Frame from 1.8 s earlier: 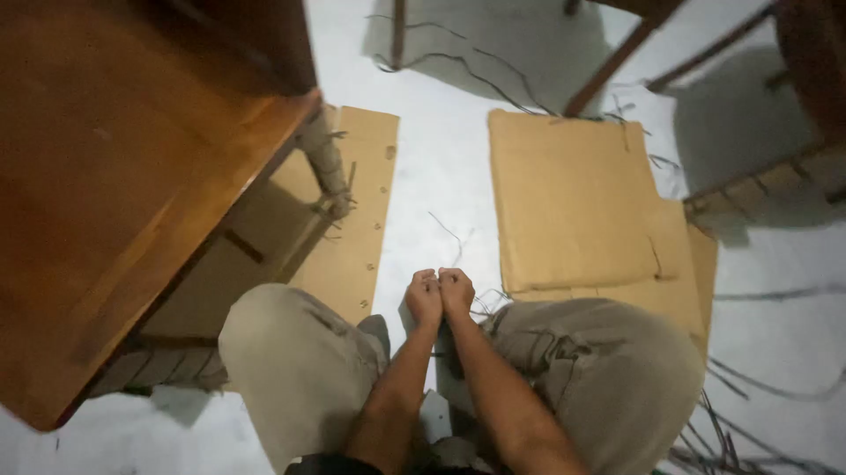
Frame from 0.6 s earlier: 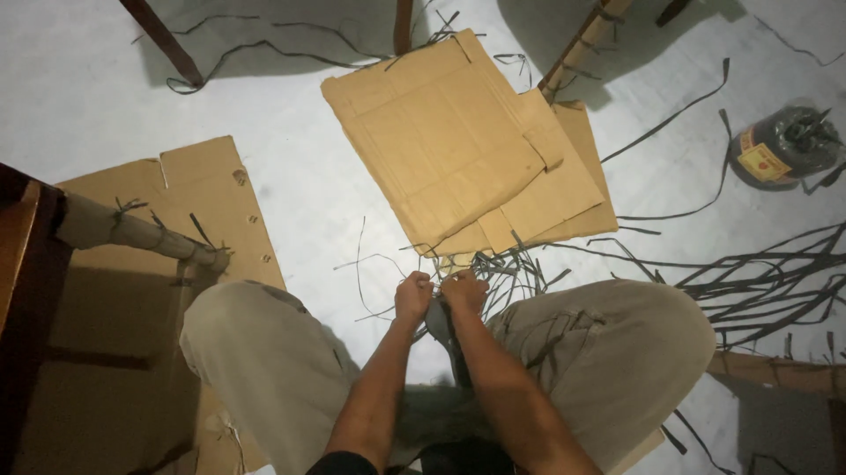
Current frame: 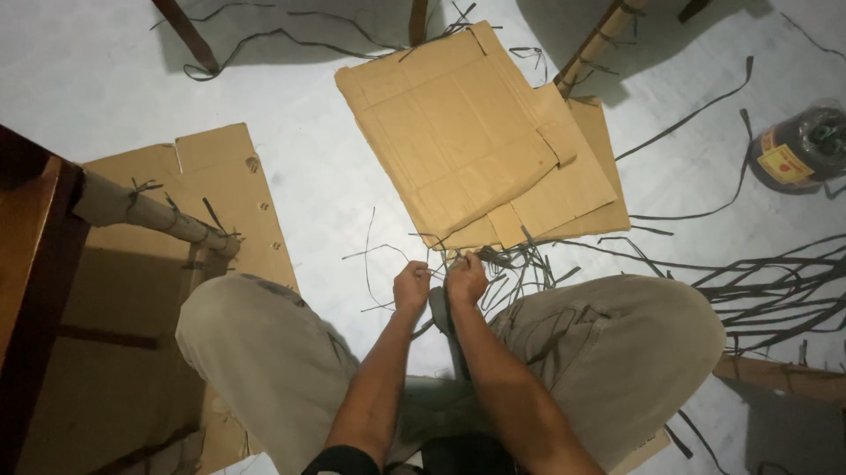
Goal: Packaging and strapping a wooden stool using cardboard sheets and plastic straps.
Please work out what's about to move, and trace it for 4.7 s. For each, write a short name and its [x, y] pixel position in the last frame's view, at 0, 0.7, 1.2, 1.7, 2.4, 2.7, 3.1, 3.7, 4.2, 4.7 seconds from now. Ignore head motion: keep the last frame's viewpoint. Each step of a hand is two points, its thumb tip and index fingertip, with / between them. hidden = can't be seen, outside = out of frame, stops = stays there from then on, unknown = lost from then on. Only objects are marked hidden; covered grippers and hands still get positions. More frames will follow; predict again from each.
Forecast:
short black plastic strap: [440, 264] [431, 243] [429, 245] [424, 244] [404, 231] [370, 238] [327, 265] [245, 332] [219, 345] [188, 367]
left hand: [427, 271]/[427, 266] [430, 251]/[431, 248] [433, 248]/[430, 245] [399, 224]/[401, 222] [404, 224]/[404, 220] [343, 225]/[343, 224] [271, 252]/[268, 251] [242, 330]/[239, 327] [156, 381]/[148, 380] [162, 376]/[172, 379]
right hand: [462, 261]/[464, 254] [433, 253]/[435, 242] [435, 258]/[434, 248] [465, 249]/[460, 255] [403, 235]/[403, 237] [385, 240]/[382, 247] [382, 250]/[388, 251] [248, 333]/[260, 335] [253, 329]/[264, 329] [189, 351]/[189, 356]

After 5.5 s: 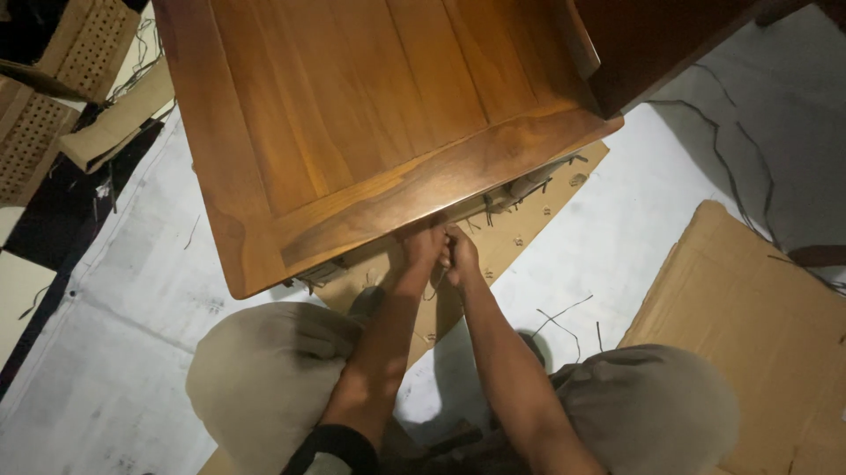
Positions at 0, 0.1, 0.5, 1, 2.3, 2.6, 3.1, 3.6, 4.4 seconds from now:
short black plastic strap: [444, 235] [443, 231] [447, 225] [443, 223] [446, 226] [446, 226] [446, 223] stops
right hand: [448, 220]/[448, 234] [448, 226]/[445, 232] [453, 233]/[453, 234] [451, 201]/[449, 201] [449, 229]/[444, 225] [450, 232]/[449, 233] [458, 239]/[449, 223] [452, 231]/[450, 226] [450, 221]/[451, 220]

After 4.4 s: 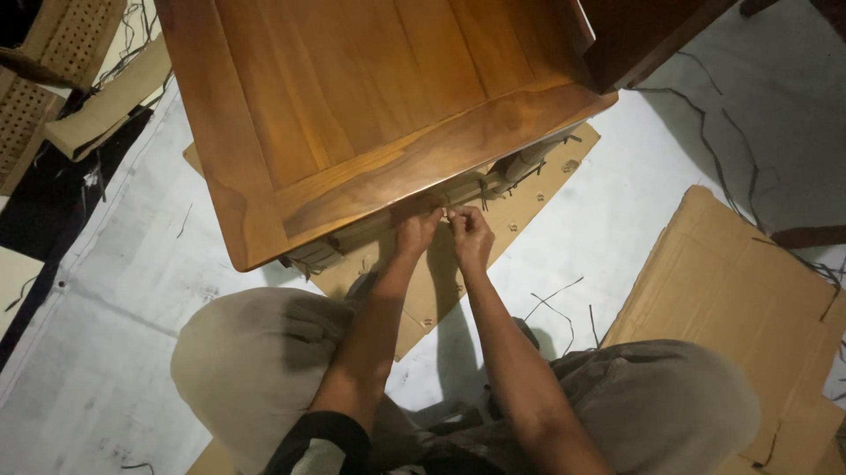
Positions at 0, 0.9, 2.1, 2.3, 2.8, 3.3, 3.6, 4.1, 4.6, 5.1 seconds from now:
left hand: [437, 221]/[440, 215] [443, 213]/[435, 228] [448, 220]/[436, 227] [443, 210]/[433, 235] [430, 207]/[424, 218] [427, 209]/[425, 215] [442, 210]/[439, 210] [440, 218]/[433, 227] stops

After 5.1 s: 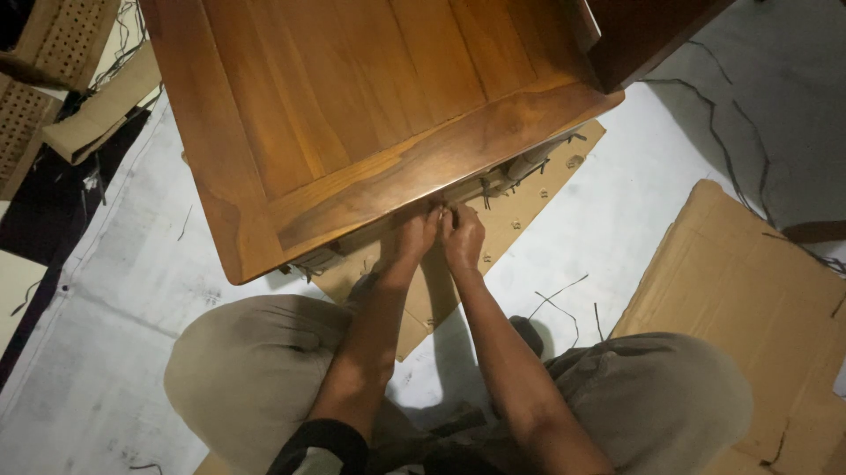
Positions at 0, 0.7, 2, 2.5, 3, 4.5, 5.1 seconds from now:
short black plastic strap: [442, 207] [442, 210] [433, 206] [418, 173] stops
left hand: [439, 207]/[433, 226] [438, 209]/[432, 217] [431, 190]/[426, 189] [454, 239]/[466, 232] [498, 272]/[504, 268] [578, 332]/[570, 330] [579, 318]/[575, 316]
right hand: [447, 211]/[449, 211] [450, 213]/[446, 214] [442, 234]/[442, 236] [460, 269]/[459, 272] [498, 275]/[496, 277] [571, 340]/[573, 333] [568, 326]/[572, 325]

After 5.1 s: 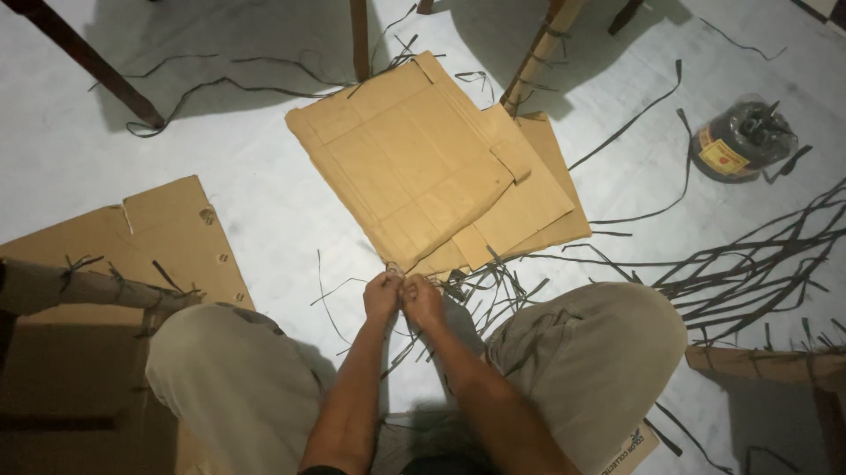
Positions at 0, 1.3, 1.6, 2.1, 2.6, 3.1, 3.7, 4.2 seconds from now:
wooden chair with cardboard-wrapped legs: [40, 350] [40, 350] [40, 350] [40, 350] [40, 350] [40, 350] outside outside
short black plastic strap: [400, 278] [298, 274] [263, 319] [247, 384] [231, 431] [165, 372] [159, 359] [137, 328]
left hand: [399, 280]/[398, 280] [294, 289]/[290, 279] [269, 322]/[263, 317] [253, 380]/[253, 378] outside outside outside outside
right hand: [401, 293]/[403, 288] [358, 368]/[362, 363] [331, 359]/[321, 347] [228, 389]/[233, 383] [219, 442]/[225, 433] [99, 364]/[135, 318] [58, 325]/[35, 306] [34, 326]/[40, 293]

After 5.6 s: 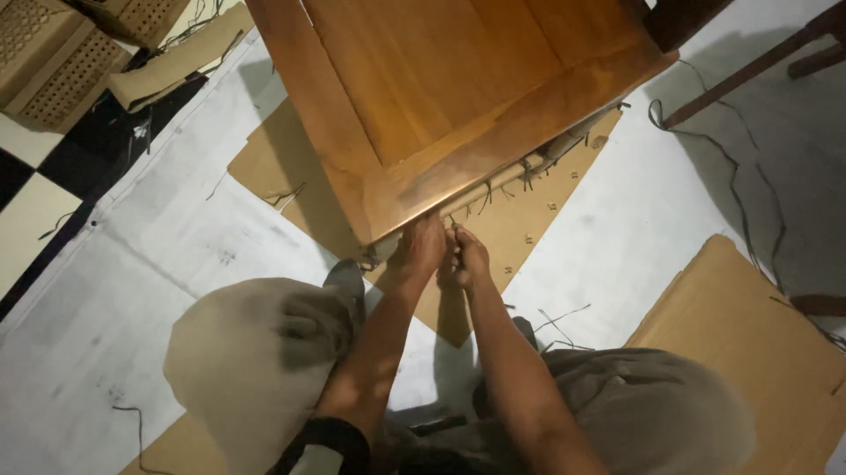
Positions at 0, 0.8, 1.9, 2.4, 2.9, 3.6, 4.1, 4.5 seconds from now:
short black plastic strap: [452, 227] [457, 236] [457, 240] [460, 218] [456, 225] [454, 223] [453, 221] [460, 209]
left hand: [438, 231]/[440, 214] [452, 216]/[444, 218] [447, 224]/[439, 222] [451, 219]/[445, 218] [440, 196]/[451, 205] [400, 217]/[414, 196] [434, 210]/[429, 210] [455, 224]/[454, 220]
right hand: [461, 233]/[457, 229] [461, 225]/[455, 230] [466, 198]/[462, 209] [492, 191]/[478, 199] [468, 207]/[451, 219] [453, 235]/[454, 238] [464, 229]/[461, 229] [458, 218]/[460, 206]

